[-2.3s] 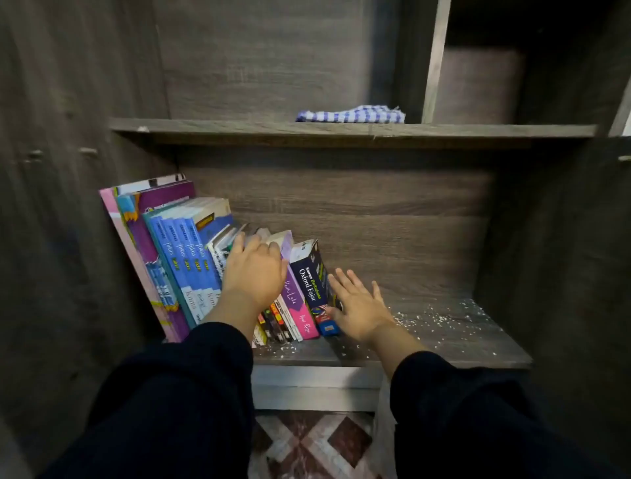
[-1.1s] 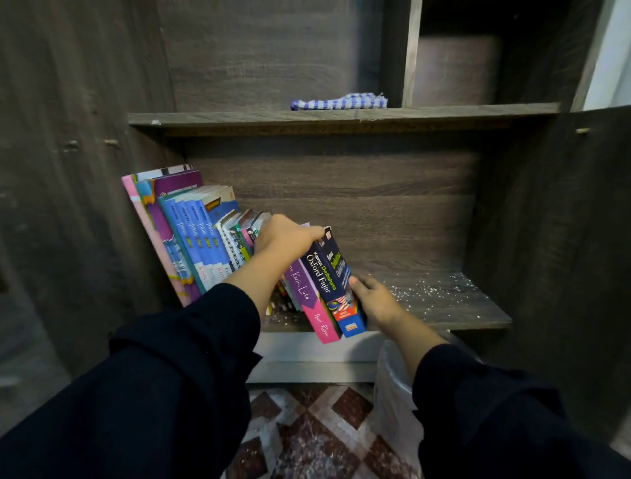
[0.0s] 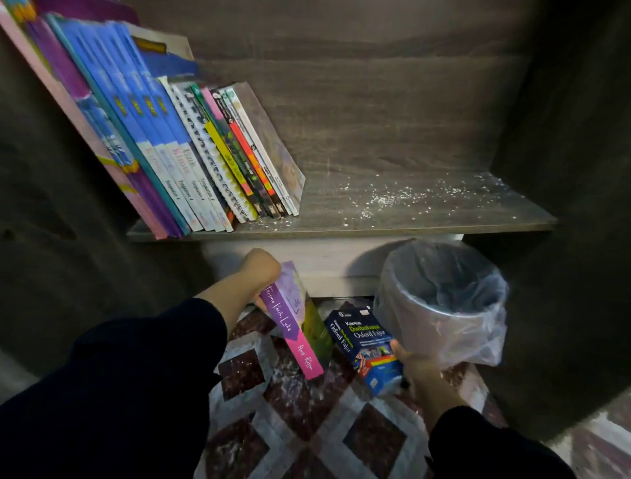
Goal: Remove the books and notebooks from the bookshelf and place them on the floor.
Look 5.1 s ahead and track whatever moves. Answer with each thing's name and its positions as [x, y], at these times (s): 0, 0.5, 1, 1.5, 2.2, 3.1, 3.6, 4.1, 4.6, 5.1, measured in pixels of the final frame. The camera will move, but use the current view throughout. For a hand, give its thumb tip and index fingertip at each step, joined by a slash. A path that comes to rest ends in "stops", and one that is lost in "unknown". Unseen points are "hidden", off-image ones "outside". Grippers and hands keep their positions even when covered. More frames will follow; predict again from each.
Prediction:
dark blue Oxford dictionary: [365, 348] [367, 368] [365, 383] hidden hidden hidden hidden hidden hidden hidden
pink and purple novel: [296, 321] [319, 308] [356, 329] [362, 355] [364, 350] stops
stack of pastel-covered comic books: [258, 150] [258, 150] [258, 150] [258, 150] [258, 150] [255, 135] [257, 136] [274, 134] [337, 182] [397, 402]
left hand: [273, 270]/[277, 276] [293, 270]/[301, 267] [328, 288]/[330, 290] [308, 286]/[301, 286] [269, 169]/[250, 171] [247, 150]/[226, 138] [266, 135]/[237, 135] [272, 130]/[236, 131] [308, 159]/[306, 167] [310, 285]/[315, 305]
right hand: [388, 345]/[392, 353] [394, 342]/[391, 359] [392, 328]/[377, 333] [384, 344]/[386, 343] [315, 189]/[310, 189] [281, 206]/[281, 181] [288, 206]/[284, 184] [323, 175]/[322, 202] [390, 184]/[366, 196] [415, 277]/[400, 299]

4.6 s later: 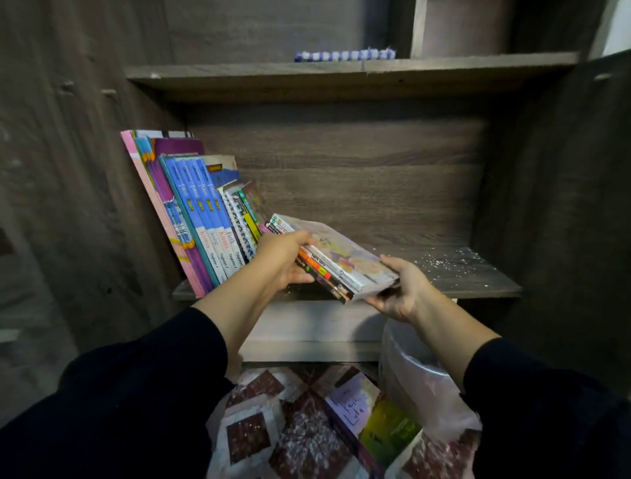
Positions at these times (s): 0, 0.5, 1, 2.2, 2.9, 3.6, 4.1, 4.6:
stack of pastel-covered comic books: [330, 259] [348, 342] [355, 384] [364, 398] stops
colorful comics and spiral notebooks bundle: [245, 217] [245, 217] [245, 217] [245, 217] [245, 217] [273, 229] [298, 245] [316, 304]
left hand: [314, 241]/[313, 247] [313, 329]/[316, 342] [332, 377]/[323, 384] [323, 355]/[323, 352] [260, 247]/[258, 242] [280, 218]/[249, 221] [279, 224]/[273, 231] [294, 289]/[295, 289]
right hand: [375, 258]/[358, 267] [392, 328]/[380, 344] [393, 368]/[388, 383] [379, 364]/[378, 365] [323, 255]/[318, 254] [315, 257]/[311, 257] [349, 239]/[329, 258] [360, 297]/[362, 311]

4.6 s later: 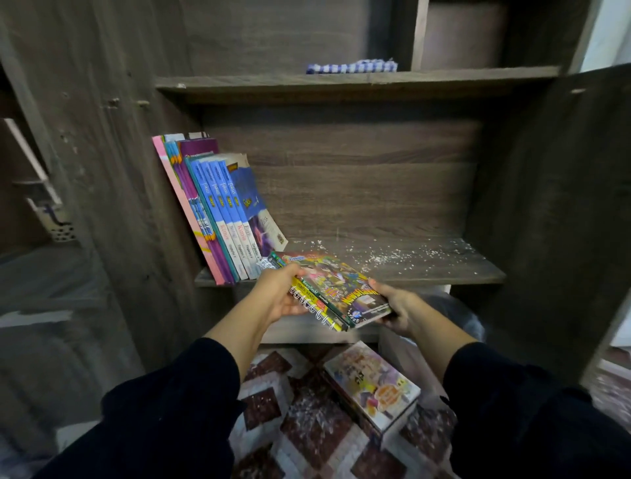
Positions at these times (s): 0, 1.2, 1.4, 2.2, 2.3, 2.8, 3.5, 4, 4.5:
colorful comics and spiral notebooks bundle: [327, 288] [362, 381] [365, 379] [355, 367] stops
blue Fokus Fizik textbook pair: [246, 212] [246, 212] [246, 212] [246, 212] [246, 212] [246, 212] [255, 210] [278, 224] [285, 312]
left hand: [307, 276]/[307, 276] [339, 373]/[326, 372] [347, 368]/[333, 373] [306, 340]/[307, 343] [290, 325]/[291, 326] [238, 228]/[231, 216] [262, 212]/[236, 202] [269, 207]/[266, 211] [255, 305]/[257, 307]
right hand: [363, 282]/[365, 295] [393, 367]/[398, 374] [397, 363]/[402, 360] [397, 350]/[398, 352] [382, 333]/[380, 339] [284, 251]/[284, 242] [280, 262]/[269, 251] [328, 240]/[314, 245] [336, 297]/[340, 308]

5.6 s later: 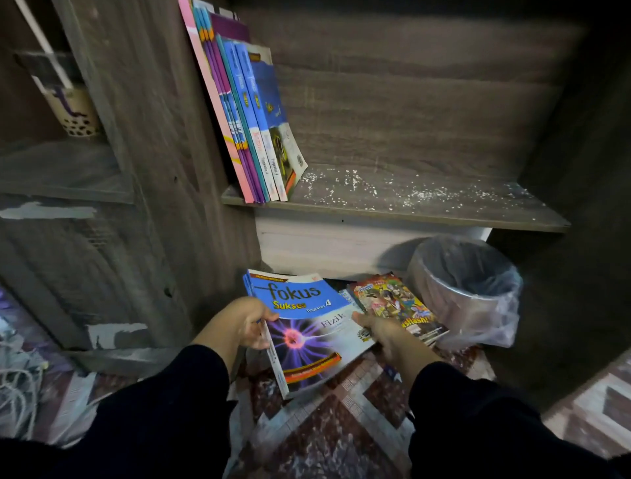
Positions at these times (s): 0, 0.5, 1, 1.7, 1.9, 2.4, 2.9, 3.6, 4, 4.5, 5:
blue Fokus Fizik textbook pair: [308, 326] [311, 347] [310, 358] [303, 344] stops
blue Fokus Biologi textbook pair: [271, 123] [271, 123] [271, 123] [271, 123] [271, 123] [277, 116] [280, 118] [310, 209] [311, 267] [306, 308] [307, 330]
left hand: [275, 323]/[272, 325] [283, 325]/[284, 327] [283, 309]/[287, 308] [258, 130]/[257, 124] [263, 122]/[254, 123] [290, 108]/[266, 117] [279, 92]/[258, 97] [276, 188]/[275, 193] [276, 254]/[273, 252] [274, 300]/[275, 302] [277, 319]/[273, 317]
right hand: [348, 317]/[353, 325] [351, 344]/[353, 344] [343, 328]/[335, 329] [293, 174]/[289, 166] [288, 187]/[279, 173] [299, 193]/[281, 177] [319, 162]/[292, 180] [362, 211]/[363, 220] [367, 266]/[378, 276] [352, 297]/[362, 308] [340, 311]/[348, 329]

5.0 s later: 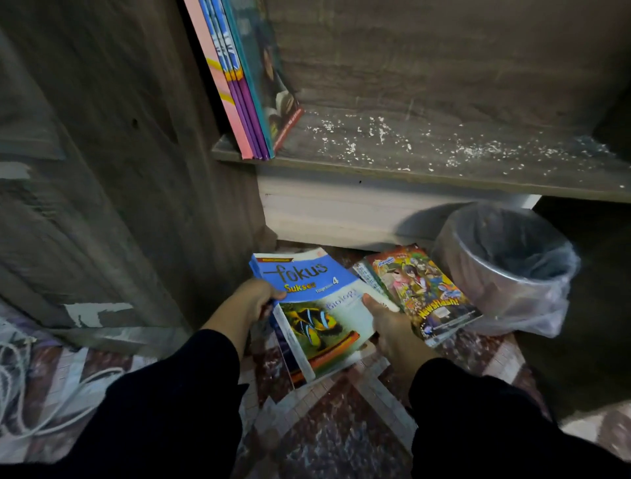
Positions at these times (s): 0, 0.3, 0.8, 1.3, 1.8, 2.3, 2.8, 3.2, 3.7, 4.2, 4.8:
teal and purple Strategi workbooks: [254, 79] [254, 79] [254, 79] [254, 79] [249, 36] [259, 52] [305, 73] [334, 139] [356, 230] [333, 277] [325, 295]
left hand: [283, 300]/[279, 298] [279, 305]/[281, 298] [239, 233]/[245, 231] [223, 45]/[228, 51] [256, 20]/[211, 18] [247, 11]/outside outside [293, 99]/[284, 99] [291, 244]/[298, 235] [288, 291]/[294, 297] [280, 283]/[277, 285]
right hand: [357, 293]/[365, 311] [353, 302]/[356, 320] [349, 277]/[348, 284] [334, 139]/[329, 133] [318, 132]/[313, 125] [320, 137]/[312, 137] [384, 100]/[353, 109] [434, 146]/[433, 161] [460, 250]/[479, 258] [410, 286]/[428, 287] [374, 285]/[395, 292]

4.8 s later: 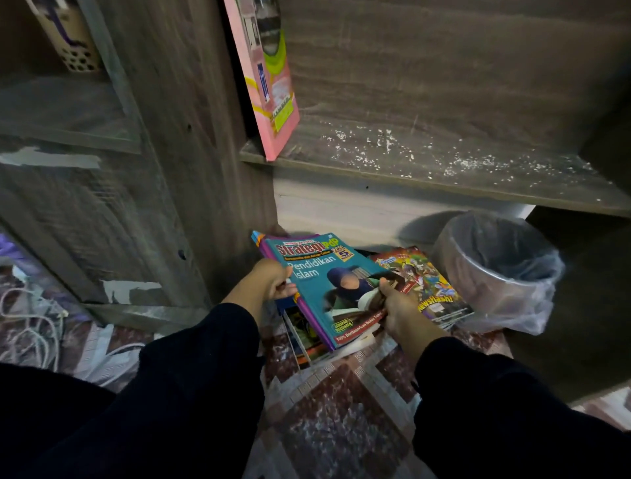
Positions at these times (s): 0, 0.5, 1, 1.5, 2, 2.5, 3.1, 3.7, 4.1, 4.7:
teal and purple Strategi workbooks: [330, 286] [322, 306] [324, 313] [324, 313] [324, 313] [324, 313] [324, 313] [324, 313] [324, 313] hidden
large pink book: [266, 74] [266, 74] [266, 74] [257, 34] [298, 43] [337, 174] [345, 262] [333, 275] [326, 295] [329, 304]
left hand: [291, 271]/[289, 274] [284, 284]/[292, 289] [245, 126]/[235, 122] [251, 52]/[237, 35] [285, 38]/outside [311, 171]/[311, 150] [317, 279]/[325, 262] [298, 273]/[304, 272] [295, 285]/[297, 283] [310, 270]/[310, 278]
right hand: [376, 277]/[395, 286] [360, 307]/[358, 311] [357, 231]/[352, 232] [318, 127]/[314, 127] [369, 124]/[354, 121] [443, 204]/[425, 206] [463, 270]/[435, 281] [424, 276]/[405, 289] [393, 300]/[386, 311] [384, 292]/[382, 297]

